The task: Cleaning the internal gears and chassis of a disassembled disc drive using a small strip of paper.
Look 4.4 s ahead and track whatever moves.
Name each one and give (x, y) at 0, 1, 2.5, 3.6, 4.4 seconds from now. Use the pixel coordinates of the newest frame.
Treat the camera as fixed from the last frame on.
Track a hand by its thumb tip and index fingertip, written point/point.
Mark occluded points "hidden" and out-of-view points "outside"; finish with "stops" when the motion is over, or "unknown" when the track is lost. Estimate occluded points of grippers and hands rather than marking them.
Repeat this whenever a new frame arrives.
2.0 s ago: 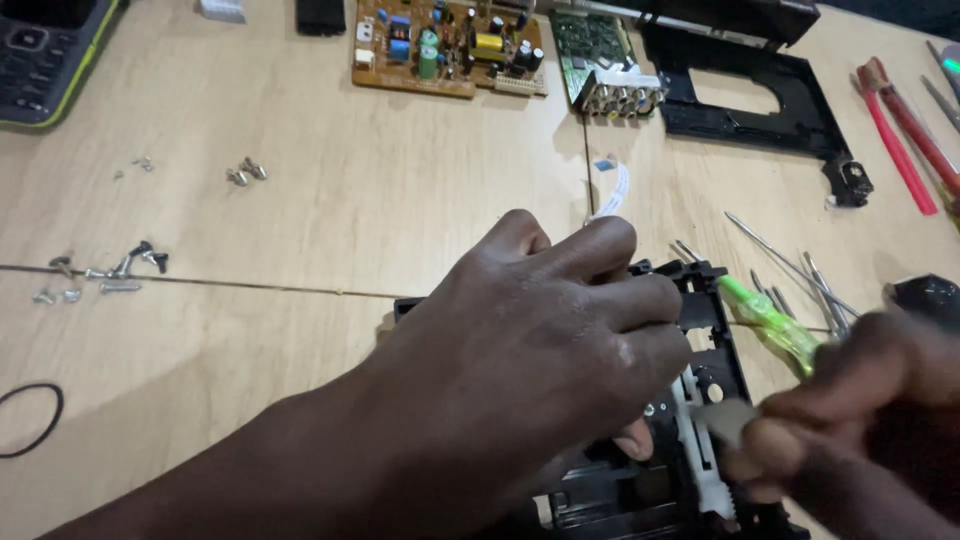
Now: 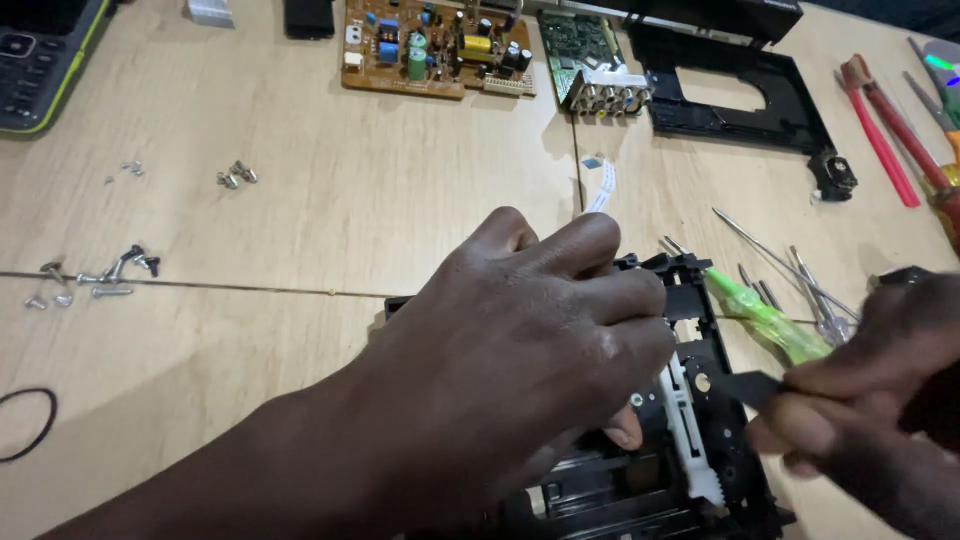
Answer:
small grey paper strip: (753, 390) (681, 401) (677, 398) (677, 395) hidden
left hand: (598, 402)/(627, 374) (632, 397)/(620, 371) (622, 401)/(619, 362) (593, 399)/(616, 369) (608, 393)/(632, 354)
right hand: (787, 402)/(810, 377) (697, 399)/(723, 421) (700, 432)/(705, 420) (692, 403)/(704, 405) (707, 413)/(728, 404)

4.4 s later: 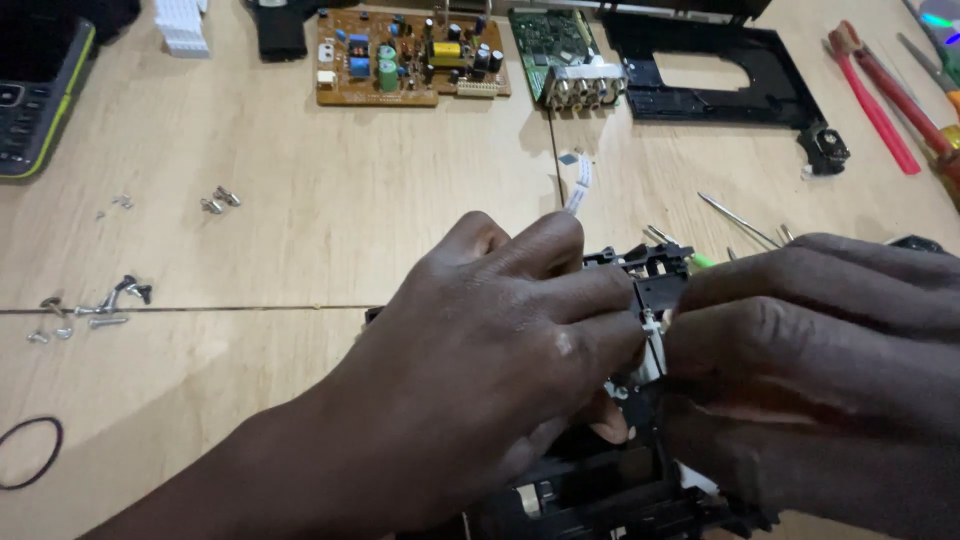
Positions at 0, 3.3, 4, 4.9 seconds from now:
black plastic disc drive chassis: (579, 415) (597, 427) (590, 424) (585, 424)
small grey paper strip: hidden (704, 427) (669, 412) hidden
left hand: (594, 397)/(615, 356) (635, 433)/(618, 391) (628, 424)/(620, 385) (609, 418)/(615, 375)
right hand: (700, 410)/(721, 398) (715, 447)/(723, 422) (692, 398)/(706, 425) unknown

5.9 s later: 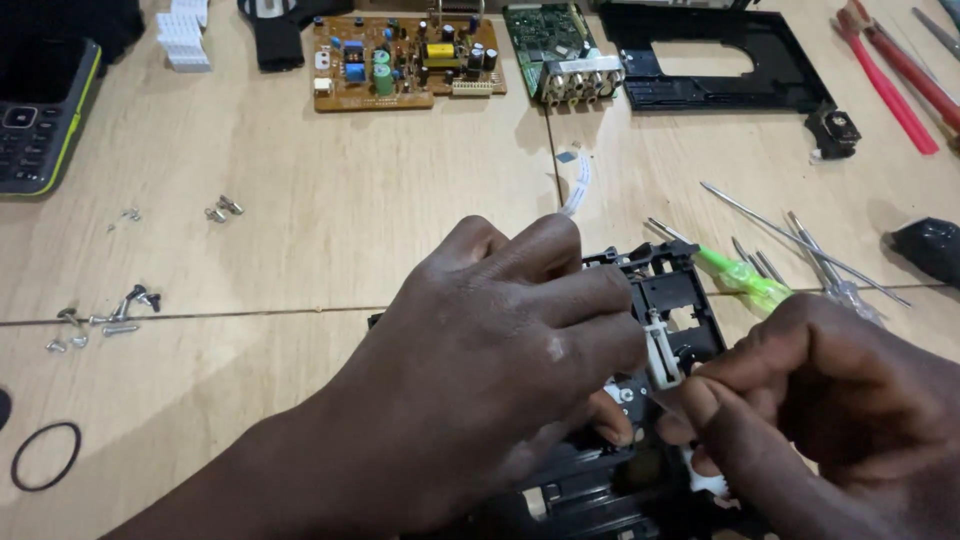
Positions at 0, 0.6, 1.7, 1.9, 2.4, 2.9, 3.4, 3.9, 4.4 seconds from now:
left hand: (609, 414)/(602, 369) (615, 418)/(618, 365) (585, 411)/(658, 353) (605, 404)/(647, 361) (601, 400)/(647, 365) (610, 404)/(633, 366) (621, 409)/(627, 369) (623, 414)/(630, 373) (617, 412)/(638, 367)

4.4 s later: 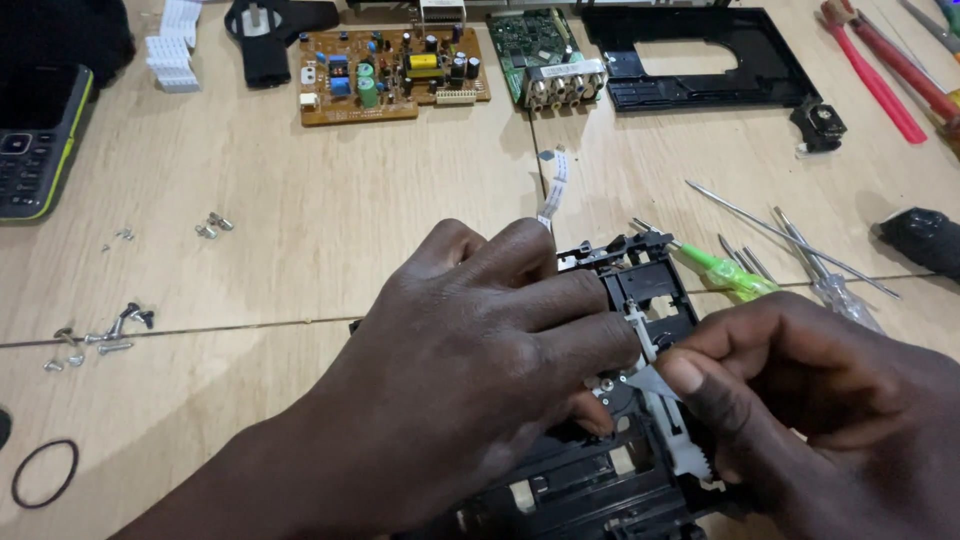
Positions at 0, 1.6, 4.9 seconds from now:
left hand: (602, 410)/(619, 364) (605, 406)/(609, 360) (608, 408)/(588, 354)
right hand: (664, 366)/(672, 388) (693, 394)/(695, 350) unknown

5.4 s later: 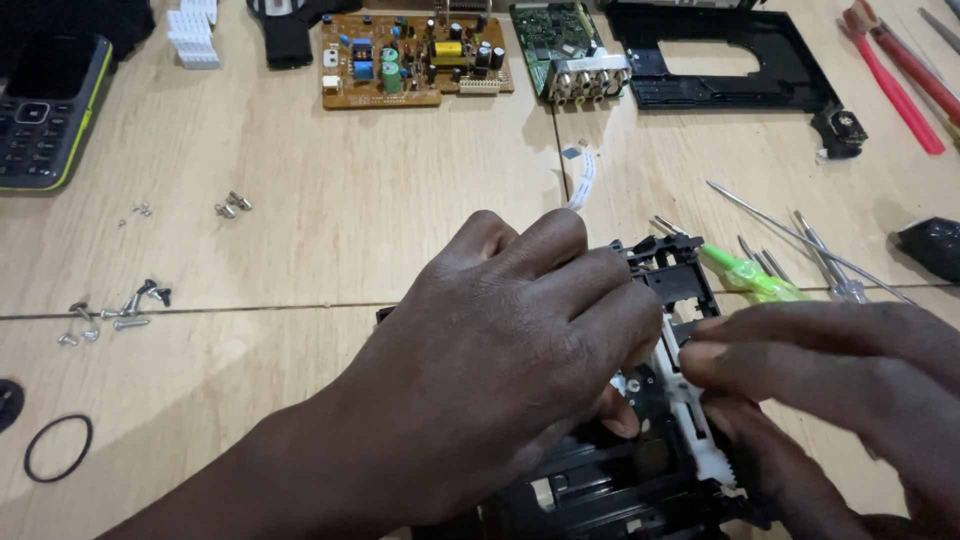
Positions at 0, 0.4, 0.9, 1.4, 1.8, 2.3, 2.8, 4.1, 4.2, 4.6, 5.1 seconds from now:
small grey paper strip: hidden hidden (700, 407) (696, 429) (689, 435) (681, 431) (680, 435) (710, 418) (723, 410) (731, 411) (722, 411)
left hand: (619, 398)/(622, 337) (611, 398)/(629, 340) (593, 404)/(659, 365) (637, 414)/(671, 383) (608, 406)/(671, 377) (599, 409)/(673, 377) (620, 413)/(669, 381) (621, 400)/(656, 388) (628, 394)/(650, 392) (622, 394)/(672, 376) (628, 389)/(690, 377)

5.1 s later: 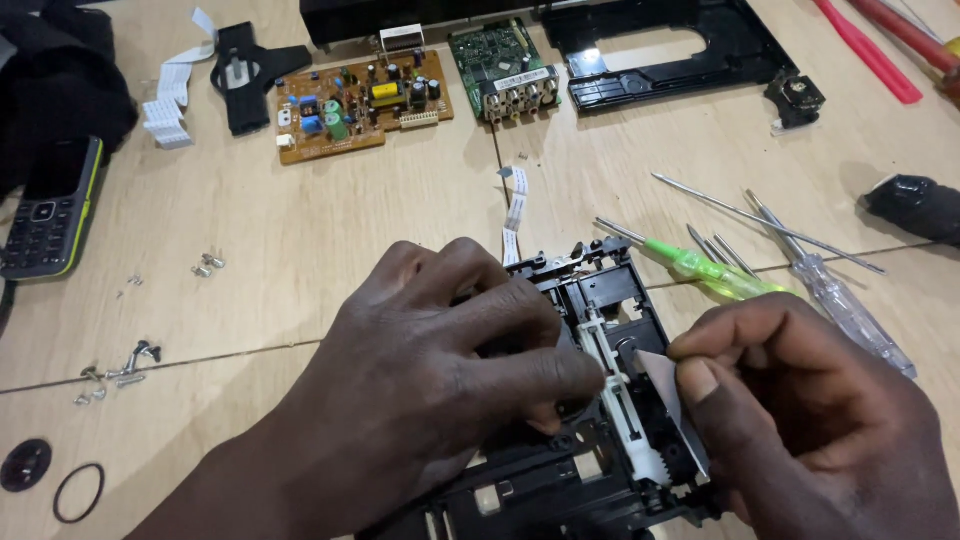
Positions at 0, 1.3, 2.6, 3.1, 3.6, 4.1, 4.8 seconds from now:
black plastic disc drive chassis: (525, 418) (536, 411) (545, 278) (398, 112) (369, 161) (387, 276) (384, 520)
left hand: (552, 392)/(601, 374) (535, 404)/(441, 321) (455, 284)/(394, 283) (411, 220)/(279, 139) (367, 273)/(246, 214) (304, 389)/(373, 234) outside/(336, 362)
right hand: (684, 364)/(672, 364) (718, 345)/(725, 363) (796, 269)/(781, 218) (602, 403)/(607, 383) (561, 380)/(568, 371) (650, 338)/(654, 334) outside/(41, 267)

